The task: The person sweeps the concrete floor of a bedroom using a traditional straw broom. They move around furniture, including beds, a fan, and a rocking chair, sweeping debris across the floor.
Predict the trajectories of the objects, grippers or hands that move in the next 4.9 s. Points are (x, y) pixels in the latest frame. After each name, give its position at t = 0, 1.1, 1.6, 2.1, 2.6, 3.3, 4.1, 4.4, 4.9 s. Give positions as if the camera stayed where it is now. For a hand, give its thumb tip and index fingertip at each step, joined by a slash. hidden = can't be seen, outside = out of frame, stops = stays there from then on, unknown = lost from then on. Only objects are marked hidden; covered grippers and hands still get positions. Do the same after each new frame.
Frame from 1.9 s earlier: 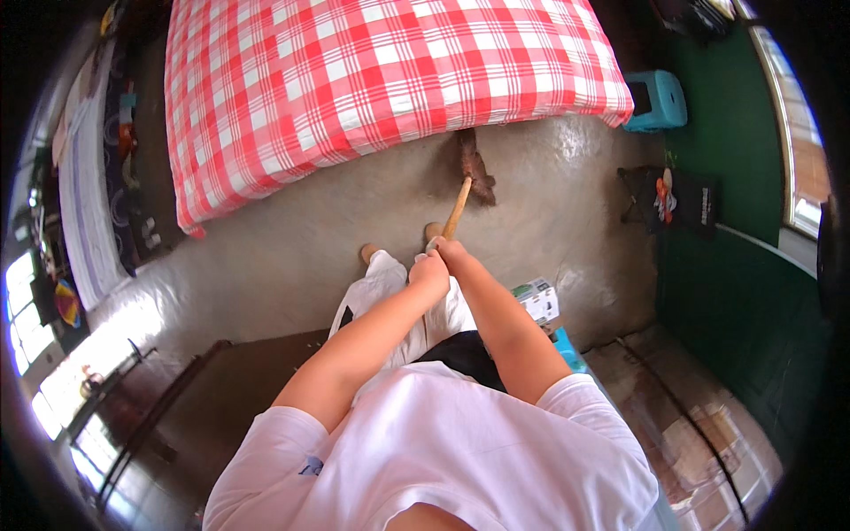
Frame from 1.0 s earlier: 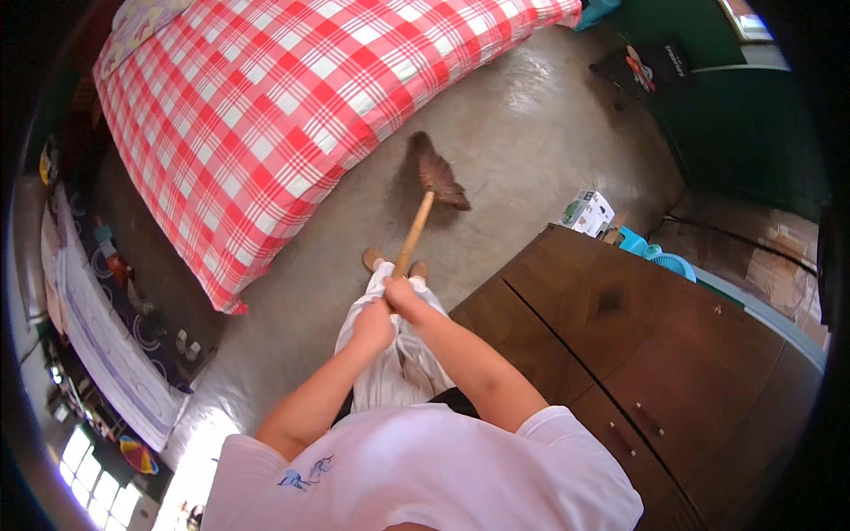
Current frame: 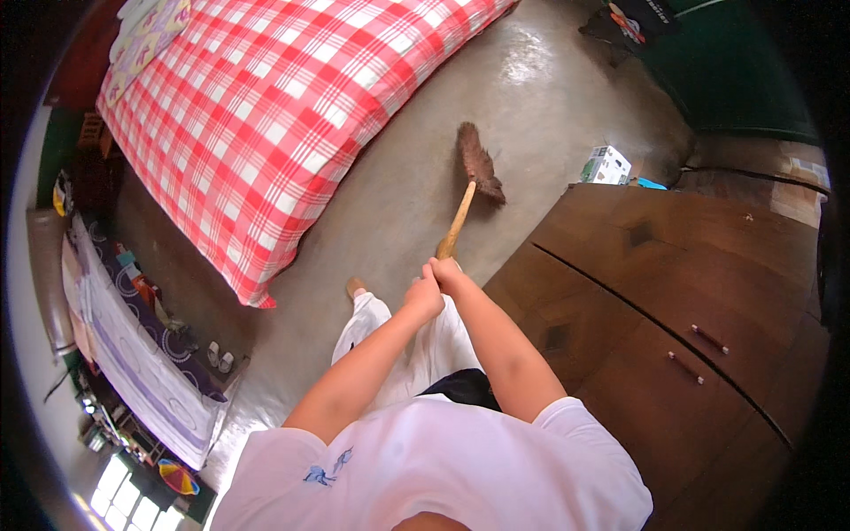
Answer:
straw broom with wooden handle: (467, 196) (312, 297) (336, 327) (308, 324) (259, 377) (289, 385) (394, 339) (376, 382) (358, 400)
left hand: (437, 294)/(423, 274) (328, 386)/(309, 362) (339, 410)/(326, 394) (317, 404)/(306, 384) (281, 440)/(272, 425) (288, 415)/(297, 417) (362, 367)/(353, 363) (340, 398)/(333, 391) (313, 396)/(314, 388)
right hand: (424, 261)/(422, 270) (321, 345)/(328, 347) (334, 373)/(338, 376) (327, 361)/(333, 364) (281, 413)/(286, 416) (291, 413)/(293, 415) (346, 386)/(336, 385) (328, 413)/(316, 412) (296, 417)/(299, 416)

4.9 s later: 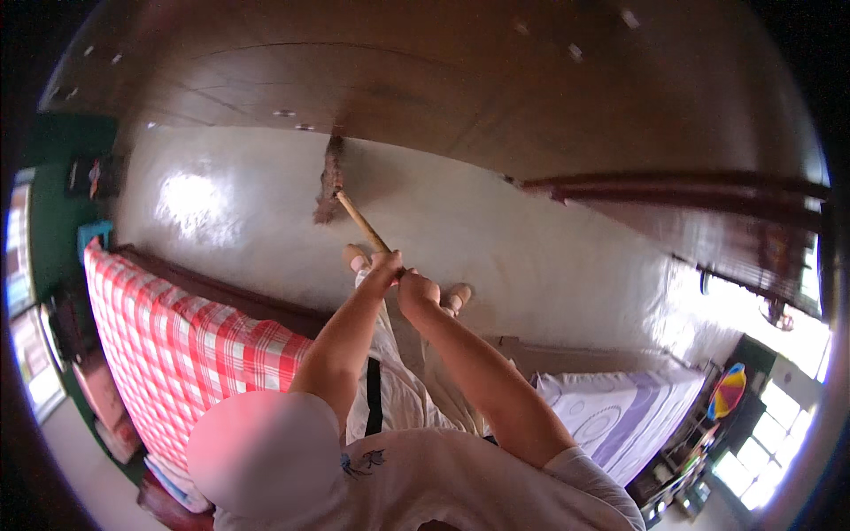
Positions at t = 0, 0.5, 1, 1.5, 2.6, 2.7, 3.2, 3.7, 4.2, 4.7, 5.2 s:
straw broom with wooden handle: (348, 204) (479, 243) (527, 269) (441, 287) (422, 375) (436, 375) (402, 438) (369, 506) (387, 493) (384, 520) (389, 525)
left hand: (405, 262)/(395, 263) (492, 307)/(482, 312) (523, 333)/(504, 326) (460, 345)/(453, 345) (474, 392)/(460, 392) (489, 401)/(474, 399) (473, 437)/(467, 434) (393, 488)/(393, 485) (421, 482)/(418, 476) (406, 503)/(407, 500) (403, 512)/(406, 510)
right hand: (407, 287)/(413, 282) (505, 341)/(508, 338) (536, 363)/(539, 353) (471, 388)/(473, 375) (482, 426)/(481, 415) (496, 436)/(495, 424) (484, 475)/(471, 466) (403, 509)/(397, 505) (431, 510)/(425, 505) (416, 523)/(410, 521) (408, 526)/(404, 524)

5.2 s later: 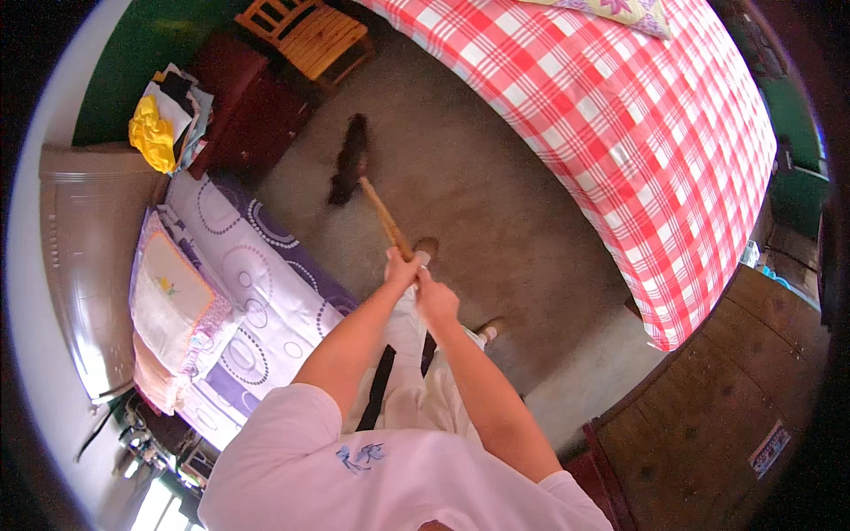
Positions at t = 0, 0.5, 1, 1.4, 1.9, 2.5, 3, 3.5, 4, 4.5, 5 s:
straw broom with wooden handle: (371, 192) (382, 136) (482, 173) (568, 273) (593, 335) (594, 383) (461, 280) (321, 265) (429, 252) (442, 293) (589, 363)
left hand: (418, 258)/(399, 249) (423, 217)/(402, 205) (477, 251)/(461, 226) (533, 331)/(527, 307) (543, 379)/(544, 355) (543, 420)/(547, 398) (477, 332)/(460, 316) (371, 292)/(362, 292) (467, 333)/(447, 315) (456, 334)/(441, 321) (556, 398)/(548, 383)
right hand: (423, 293)/(423, 277) (419, 253)/(423, 235) (474, 285)/(484, 273) (537, 361)/(543, 352) (545, 410)/(551, 401) (541, 440)/(548, 435) (490, 380)/(492, 364) (380, 322)/(375, 311) (462, 373)/(466, 355) (473, 379)/(472, 364) (560, 429)/(563, 421)

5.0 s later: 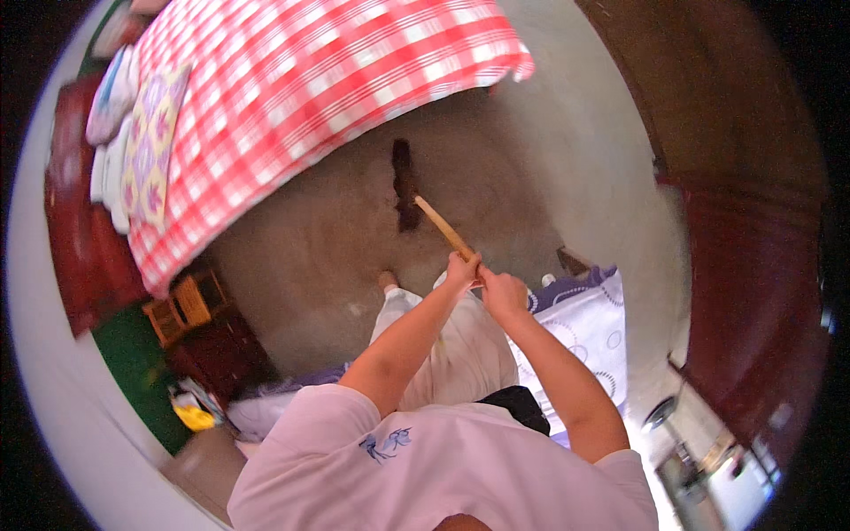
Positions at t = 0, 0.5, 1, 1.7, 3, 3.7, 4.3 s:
straw broom with wooden handle: (428, 210) (521, 203) (589, 190) (393, 328) (562, 232) (605, 232) (652, 215)
left hand: (477, 257)/(462, 256) (536, 256)/(529, 257) (529, 225)/(521, 226) (369, 304)/(363, 296) (559, 165)/(554, 159) (623, 190)/(621, 185) (678, 178)/(679, 174)
right hand: (486, 284)/(480, 274) (543, 278)/(541, 275) (525, 218)/(533, 229) (383, 295)/(381, 283) (544, 185)/(542, 169) (597, 192)/(589, 180) (654, 180)/(650, 171)

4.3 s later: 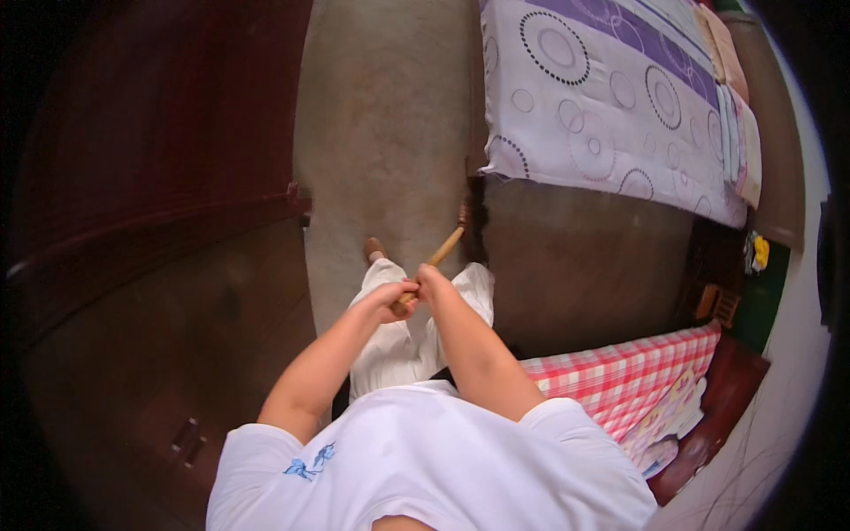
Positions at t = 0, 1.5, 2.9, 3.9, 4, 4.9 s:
straw broom with wooden handle: (453, 238) (381, 187) (386, 46) (341, 166) (345, 137) (357, 39)
left hand: (417, 283)/(417, 289) (329, 257)/(325, 262) (391, 87)/(404, 113) (402, 134)/(414, 130) (412, 104)/(425, 101) (421, 26)/(432, 23)
right hand: (418, 266)/(411, 272) (347, 223)/(337, 232) (395, 85)/(391, 101) (395, 123)/(394, 127) (407, 91)/(404, 96) (423, 7)/(418, 11)

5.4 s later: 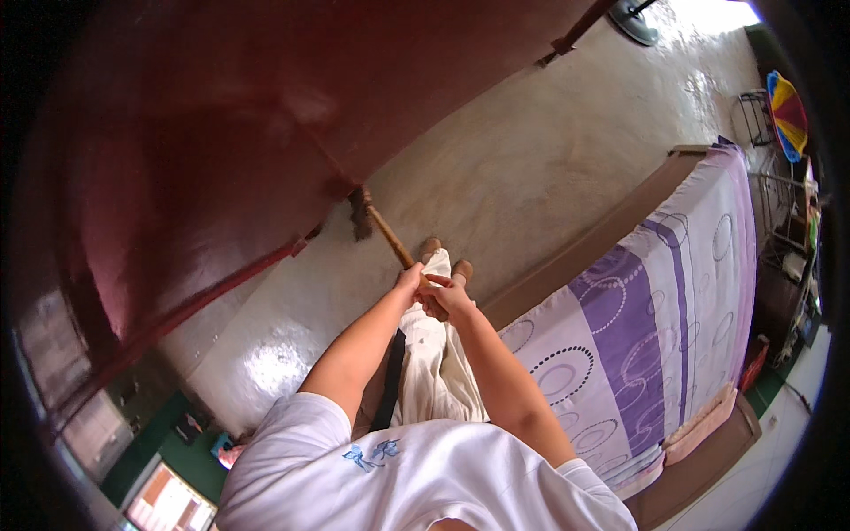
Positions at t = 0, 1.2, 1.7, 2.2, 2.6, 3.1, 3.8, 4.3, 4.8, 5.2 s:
straw broom with wooden handle: (379, 220) (556, 132) (608, 162) (441, 246) (481, 254) (510, 243) (578, 154) (625, 126) (574, 118) (636, 104)
left hand: (424, 263)/(432, 274) (574, 207)/(556, 212) (619, 236)/(604, 238) (494, 283)/(497, 291) (529, 293)/(535, 304) (549, 284)/(556, 296) (587, 203)/(581, 213) (634, 191)/(627, 197) (605, 179)/(607, 185) (658, 171)/(648, 175)
right hand: (424, 287)/(425, 275) (589, 224)/(582, 217) (631, 254)/(626, 247) (517, 302)/(510, 295) (540, 318)/(540, 307) (571, 306)/(567, 297) (612, 218)/(605, 213) (649, 207)/(651, 203) (633, 185)/(627, 179) (686, 189)/(680, 168)

